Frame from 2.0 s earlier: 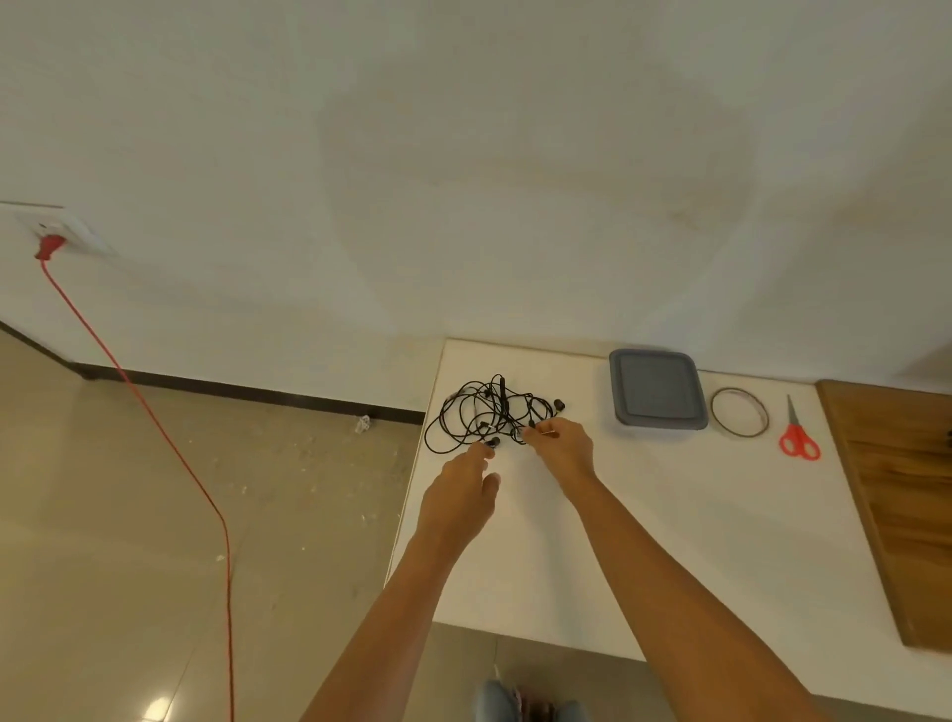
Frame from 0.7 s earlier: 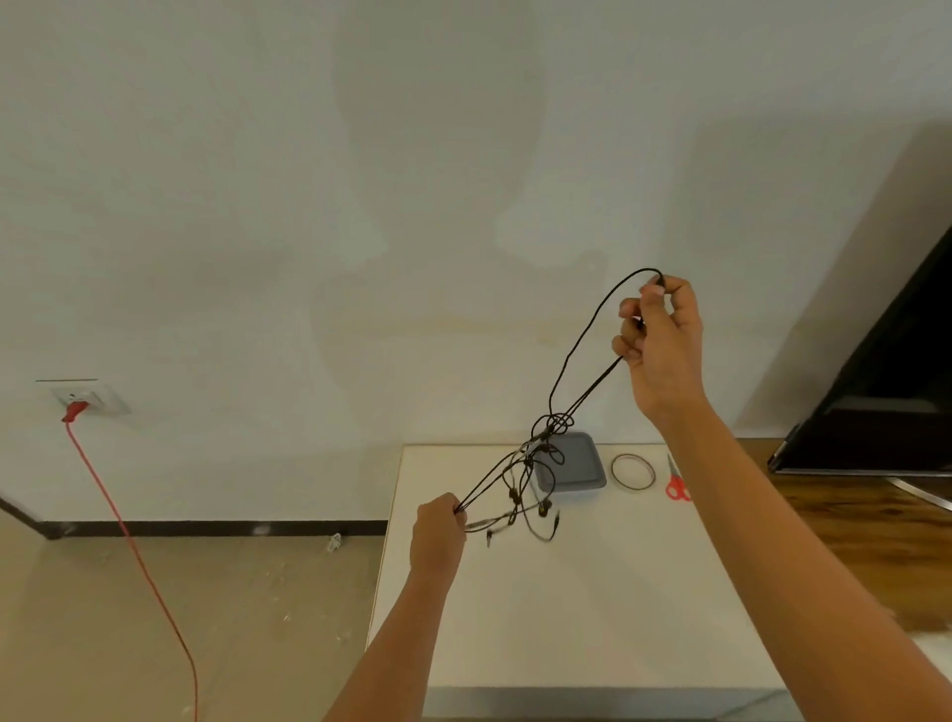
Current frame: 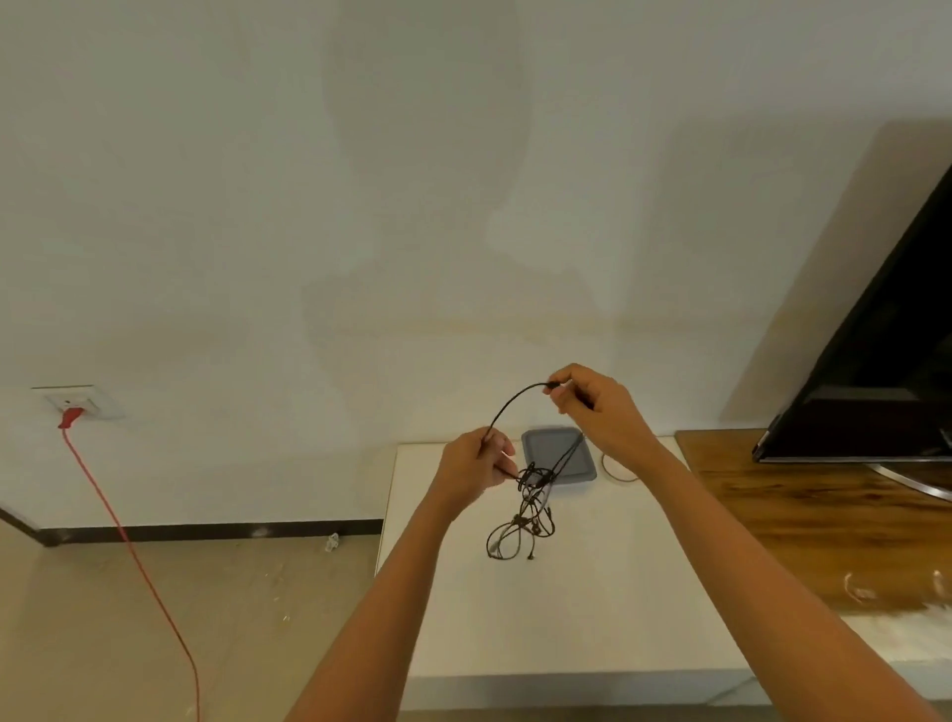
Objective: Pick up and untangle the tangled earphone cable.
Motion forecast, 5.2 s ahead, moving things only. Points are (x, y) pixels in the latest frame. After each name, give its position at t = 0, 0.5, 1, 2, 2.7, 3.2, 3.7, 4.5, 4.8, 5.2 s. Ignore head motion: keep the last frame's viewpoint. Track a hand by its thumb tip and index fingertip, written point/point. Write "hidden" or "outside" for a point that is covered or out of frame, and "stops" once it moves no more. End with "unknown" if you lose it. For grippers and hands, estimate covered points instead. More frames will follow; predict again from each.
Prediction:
black wired earphones: (528, 484) (531, 440) (535, 450) (474, 518) (456, 494) (445, 486) (446, 527) (462, 492) (447, 494) (449, 554)
black earphones with gray remote: (524, 524) (589, 549) (594, 516) (542, 540) (522, 520) (530, 496) (540, 501) (531, 502) (513, 507) (555, 510)
left hand: (489, 436)/(506, 450) (453, 362)/(466, 416) (380, 447)/(346, 478) (536, 432)/(521, 459) (456, 411)/(480, 435) (408, 425)/(433, 437) (515, 482)/(511, 495) (441, 465)/(452, 478) (410, 462)/(415, 464) (513, 487)/(514, 513)
right hand: (558, 395)/(552, 398) (598, 453)/(603, 474) (635, 445)/(627, 448) (532, 446)/(534, 438) (536, 473)/(532, 467) (573, 477)/(572, 477) (576, 445)/(578, 444) (586, 465)/(585, 463) (590, 474)/(590, 470) (592, 450)/(589, 455)

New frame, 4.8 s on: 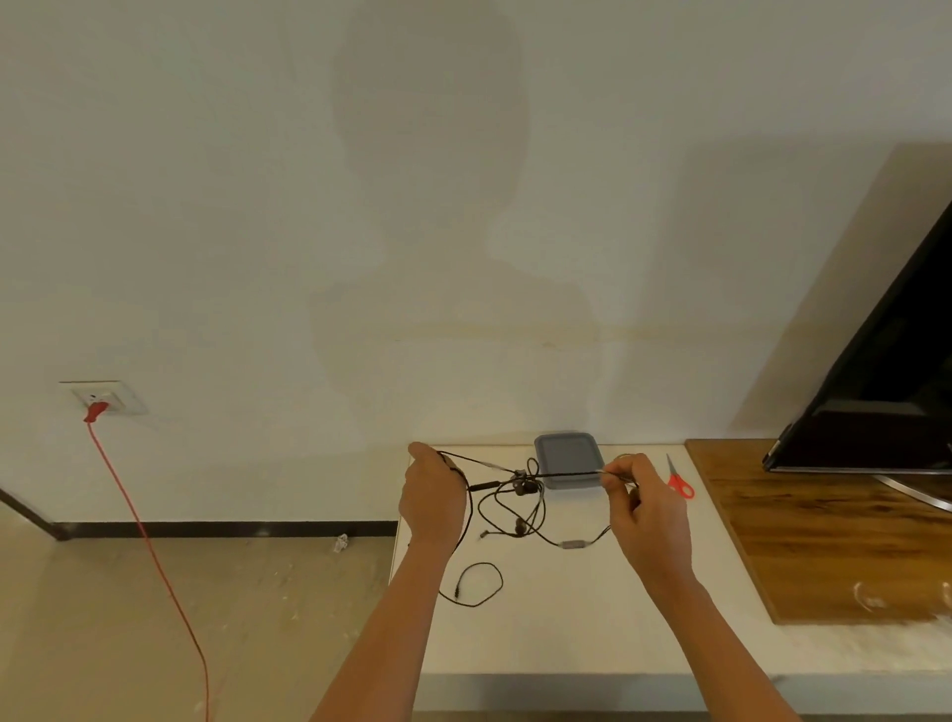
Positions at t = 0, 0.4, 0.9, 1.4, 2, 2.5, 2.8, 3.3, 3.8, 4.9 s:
black wired earphones: (473, 491) (476, 549) (494, 551) (488, 555) (441, 515) (414, 511) (450, 500) (422, 490) (438, 507) (504, 447)
black earphones with gray remote: (535, 506) (577, 510) (562, 546) (552, 549) (545, 499) (543, 558) (500, 542) (573, 560) stops
left hand: (435, 460)/(440, 463) (537, 486)/(537, 512) (524, 488)/(522, 511) (506, 497)/(504, 518) (453, 442)/(466, 461) (425, 441)/(438, 458) (459, 427)/(474, 447) (426, 411)/(441, 428) (462, 440)/(458, 465) (451, 446)/(452, 473)
right hand: (611, 476)/(611, 471) (613, 452)/(610, 457) (582, 457)/(580, 461) (617, 452)/(621, 458) (657, 519)/(641, 513) (634, 563)/(656, 563) (491, 549)/(495, 519) (585, 554)/(591, 558) (478, 475)/(466, 466) (550, 439)/(537, 444)

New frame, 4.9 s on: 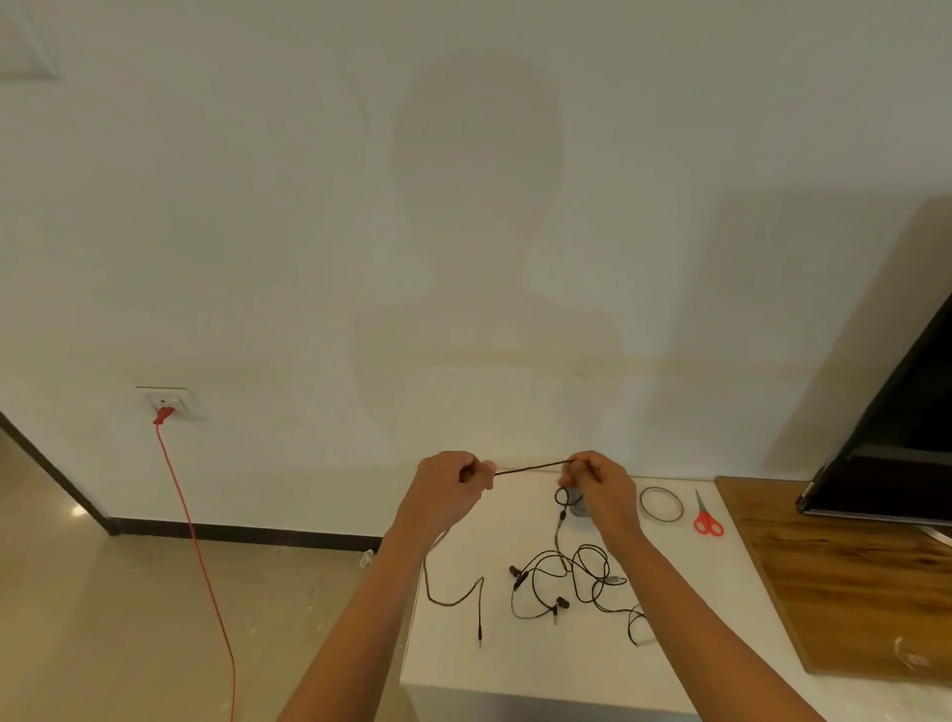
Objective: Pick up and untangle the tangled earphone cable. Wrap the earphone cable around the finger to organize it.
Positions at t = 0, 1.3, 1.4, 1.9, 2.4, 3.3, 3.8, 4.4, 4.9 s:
black wired earphones: (535, 467) (534, 454) (531, 443) (507, 463) (506, 496) (495, 470) (490, 459) (493, 467) (480, 425)
left hand: (487, 462)/(487, 487) (470, 453)/(477, 490) (469, 443)/(480, 480) (428, 409)/(444, 434) (484, 419)/(501, 405) (385, 418)/(394, 450) (514, 452)/(502, 474) (441, 406)/(418, 424) (405, 346)/(381, 370)
right hand: (579, 463)/(566, 467) (587, 452)/(577, 462) (570, 468)/(564, 474) (537, 489)/(530, 510) (522, 482)/(524, 518) (571, 476)/(582, 520) (517, 473)/(516, 510) (540, 485)/(545, 526) (549, 499)/(542, 503)

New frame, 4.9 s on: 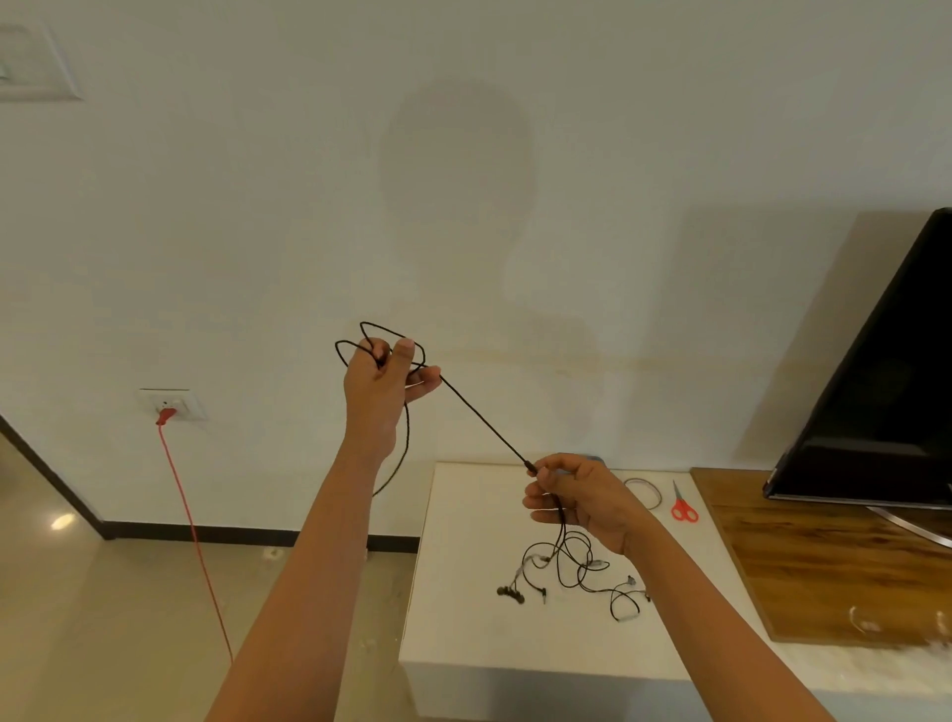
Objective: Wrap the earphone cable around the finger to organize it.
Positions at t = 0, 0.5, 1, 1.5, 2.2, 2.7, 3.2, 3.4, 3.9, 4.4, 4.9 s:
black wired earphones: (473, 409) (480, 385) (484, 374) (472, 385) (445, 367) (437, 387) (435, 399) (432, 398) (419, 398) (408, 412) (419, 415)
left hand: (407, 340)/(387, 360) (404, 287)/(383, 305) (410, 277)/(388, 296) (394, 266)/(373, 290) (353, 231)/(332, 257) (354, 258)/(333, 282) (348, 266)/(328, 293) (335, 269)/(318, 296) (314, 273)/(300, 301) (274, 292)/(267, 321) (292, 290)/(284, 320)
right hand: (535, 475)/(528, 479) (536, 458)/(533, 466) (545, 447)/(548, 478) (543, 544)/(542, 574) (558, 588)/(558, 609) (552, 618)/(558, 635) (569, 625)/(580, 645) (578, 616)/(570, 632) (587, 619)/(570, 619) (651, 541)/(644, 597) (604, 570)/(600, 580)

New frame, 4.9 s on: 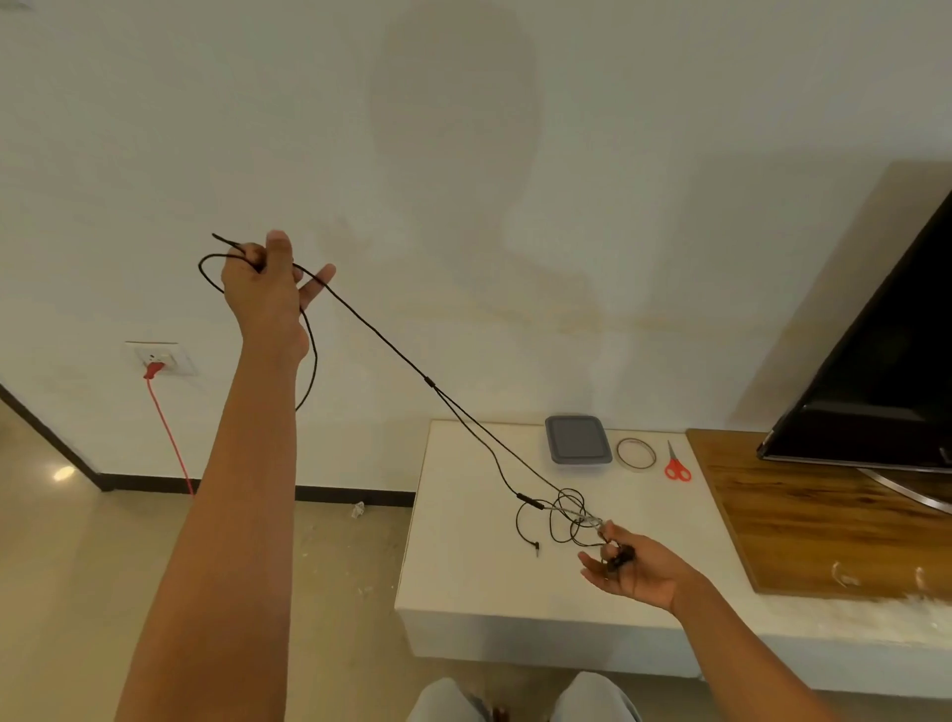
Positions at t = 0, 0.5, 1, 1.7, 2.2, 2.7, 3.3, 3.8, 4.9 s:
black wired earphones: (416, 371) (406, 379) (424, 412) (472, 455) (498, 448) (502, 450) (495, 481) (540, 398) (474, 460)
left hand: (278, 233)/(269, 265) (284, 222)/(274, 257) (398, 294)/(382, 300) (466, 382)/(471, 377) (504, 387)/(503, 388) (499, 392)/(483, 393) (495, 395)/(496, 428) (469, 411)/(476, 439) (465, 383)/(481, 375)
right hand: (600, 528)/(596, 537) (584, 562)/(578, 567) (588, 566)/(590, 557) (580, 570)/(576, 563) (490, 451)/(492, 395) (504, 418)/(499, 400) (522, 436)/(509, 403) (577, 393)/(566, 392) (500, 497)/(497, 511)

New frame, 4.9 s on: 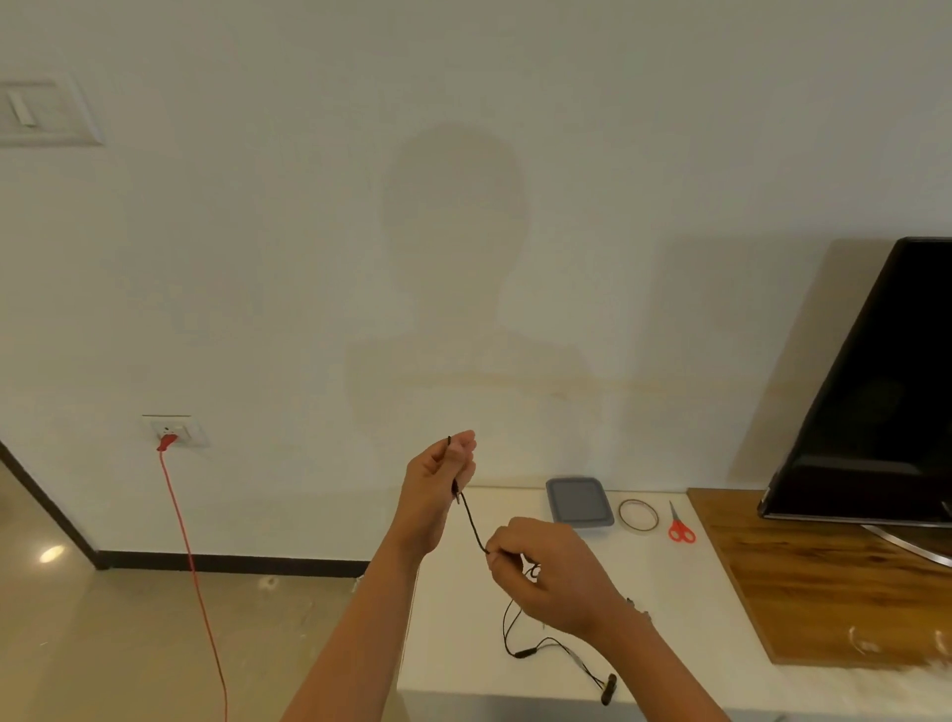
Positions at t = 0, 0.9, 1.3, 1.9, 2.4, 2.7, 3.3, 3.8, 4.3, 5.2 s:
black wired earphones: (472, 521) (485, 497) (496, 512) (473, 472) (468, 468) (453, 451) (502, 491) (458, 451) (495, 483) (492, 474)
left hand: (462, 447)/(477, 440) (485, 464)/(510, 471) (497, 486)/(521, 508) (468, 442)/(486, 450) (465, 432)/(489, 441) (451, 418)/(476, 426) (504, 452)/(520, 481) (460, 429)/(484, 426) (491, 454)/(509, 473) (491, 444)/(509, 461)
right hand: (495, 555)/(493, 570) (504, 545)/(491, 568) (514, 461)/(510, 481) (498, 535)/(482, 559) (524, 521)/(520, 564) (534, 520)/(531, 528) (517, 409)/(518, 433) (502, 523)/(501, 555) (509, 432)/(508, 447) (507, 441)/(504, 456)

